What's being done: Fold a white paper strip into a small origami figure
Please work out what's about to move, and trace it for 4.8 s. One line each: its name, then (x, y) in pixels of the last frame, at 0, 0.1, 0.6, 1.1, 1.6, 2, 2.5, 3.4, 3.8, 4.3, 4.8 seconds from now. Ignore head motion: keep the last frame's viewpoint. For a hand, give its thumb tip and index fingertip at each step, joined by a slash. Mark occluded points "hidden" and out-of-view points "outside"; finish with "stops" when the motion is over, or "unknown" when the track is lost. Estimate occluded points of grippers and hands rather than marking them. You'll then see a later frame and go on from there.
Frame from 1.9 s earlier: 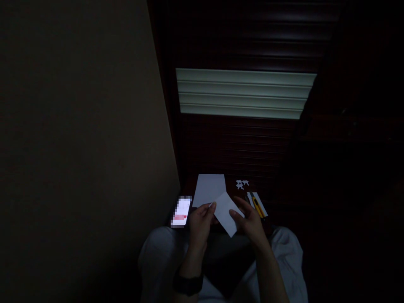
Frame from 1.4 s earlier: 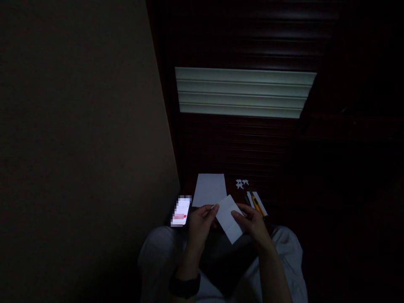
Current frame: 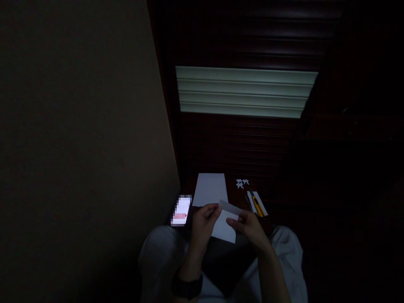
small folded white paper: (225, 221) (226, 220) (228, 216) (232, 224) (229, 233) (228, 232) (230, 204) (224, 194) (225, 198) (235, 203) (235, 202)
left hand: (221, 209)/(220, 205) (219, 208)/(220, 206) (222, 212)/(222, 208) (224, 217)/(225, 216) (223, 222)/(225, 218) (221, 221)/(224, 216) (228, 215)/(236, 209) (220, 204)/(220, 203) (223, 205)/(224, 208) (231, 205)/(231, 206) (230, 203)/(230, 204)
right hand: (231, 220)/(228, 217) (232, 217)/(228, 210) (239, 211)/(234, 211) (243, 221)/(237, 218) (247, 227)/(238, 221) (245, 225)/(242, 225) (242, 211)/(236, 209) (230, 213)/(225, 206) (235, 210)/(229, 211) (243, 203)/(239, 200) (244, 203)/(240, 200)

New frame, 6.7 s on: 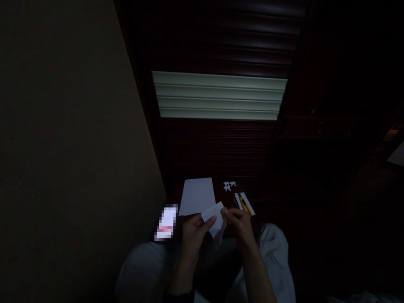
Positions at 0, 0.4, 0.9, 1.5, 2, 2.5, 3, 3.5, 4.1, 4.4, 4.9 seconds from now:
small folded white paper: (217, 222) (219, 219) (220, 212) (223, 214) (218, 215) (213, 216) (212, 216) (210, 217) (206, 216) stops
left hand: (215, 218)/(215, 213) (217, 216)/(216, 210) (224, 224)/(222, 223) (220, 220)/(220, 220) (223, 221)/(215, 203) (215, 220)/(211, 209) (215, 222)/(213, 211) (214, 220)/(212, 212) (208, 217)/(205, 209) (207, 215)/(204, 208) (205, 212)/(207, 208)
right hand: (226, 210)/(223, 214) (229, 207)/(224, 212) (232, 205)/(229, 211) (234, 203)/(231, 212) (230, 205)/(227, 212) (223, 207)/(220, 210) (222, 208)/(220, 209) (220, 208)/(218, 210) (216, 217)/(214, 214) (217, 219)/(213, 210) (219, 212)/(214, 205)

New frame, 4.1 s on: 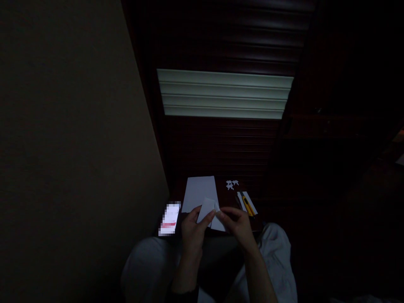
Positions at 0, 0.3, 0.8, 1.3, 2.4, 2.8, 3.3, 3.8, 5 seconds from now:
small folded white paper: (211, 213) (210, 212) (211, 210) (211, 209) (219, 218) (218, 220) (218, 223) (218, 220) (216, 217)
left hand: (213, 213)/(210, 206) (212, 212)/(209, 204) (210, 208)/(212, 205) (216, 212)/(218, 211) (215, 215)/(213, 210) (215, 217)/(214, 210) (217, 218)/(216, 210) (214, 215)/(213, 208) (210, 211)/(209, 205)
right hand: (221, 214)/(219, 211) (223, 215)/(218, 206) (224, 209)/(219, 202) (224, 209)/(220, 202) (227, 208)/(229, 202) (228, 206)/(228, 208) (228, 206)/(229, 209) (226, 214)/(225, 218) (227, 223)/(220, 219)

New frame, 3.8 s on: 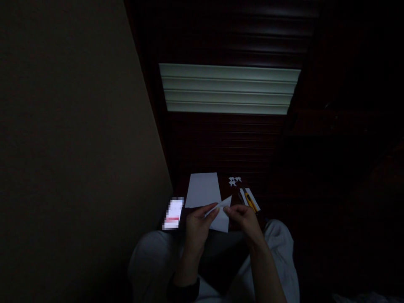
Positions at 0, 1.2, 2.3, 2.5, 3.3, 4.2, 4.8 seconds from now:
right hand: (229, 209)/(228, 214) (230, 218)/(223, 214) (227, 208)/(226, 214) (230, 208)/(229, 212) (228, 211)/(227, 216) (233, 200)/(232, 202) (234, 198)/(231, 202)

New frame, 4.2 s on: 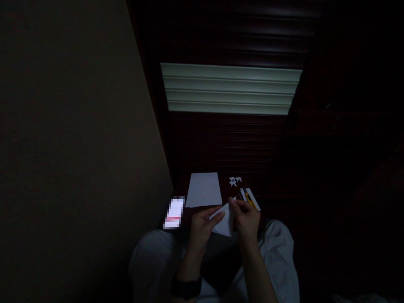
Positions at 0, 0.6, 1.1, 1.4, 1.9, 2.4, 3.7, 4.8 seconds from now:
small folded white paper: (224, 221) (224, 221) (224, 222) (222, 223) (222, 223) (223, 225) (221, 217) (220, 210)
right hand: (233, 200)/(232, 202) (234, 198)/(232, 202) (235, 200)/(233, 203) (234, 201)/(232, 206) (233, 202)/(231, 204) (236, 201)/(233, 206) (226, 205)/(226, 208) (230, 206)/(227, 212)

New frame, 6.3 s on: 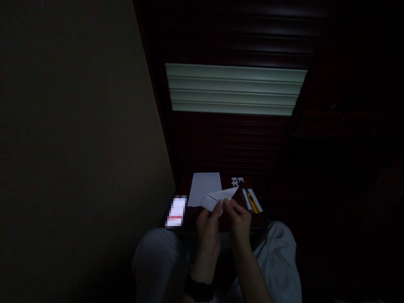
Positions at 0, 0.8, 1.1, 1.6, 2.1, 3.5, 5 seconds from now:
small folded white paper: (218, 199) (222, 210) (224, 210) (228, 204) (226, 203) (220, 201) (222, 210)
left hand: (221, 205)/(220, 199) (222, 212)/(217, 202) (222, 213)/(217, 203) (224, 211)/(220, 204) (221, 208)/(219, 206) (215, 203)/(216, 203) (218, 208)/(219, 214)
right hand: (227, 203)/(224, 199) (231, 211)/(229, 210) (230, 212)/(227, 212) (235, 205)/(234, 209) (233, 204)/(235, 212) (227, 204)/(227, 211) (233, 204)/(233, 213)

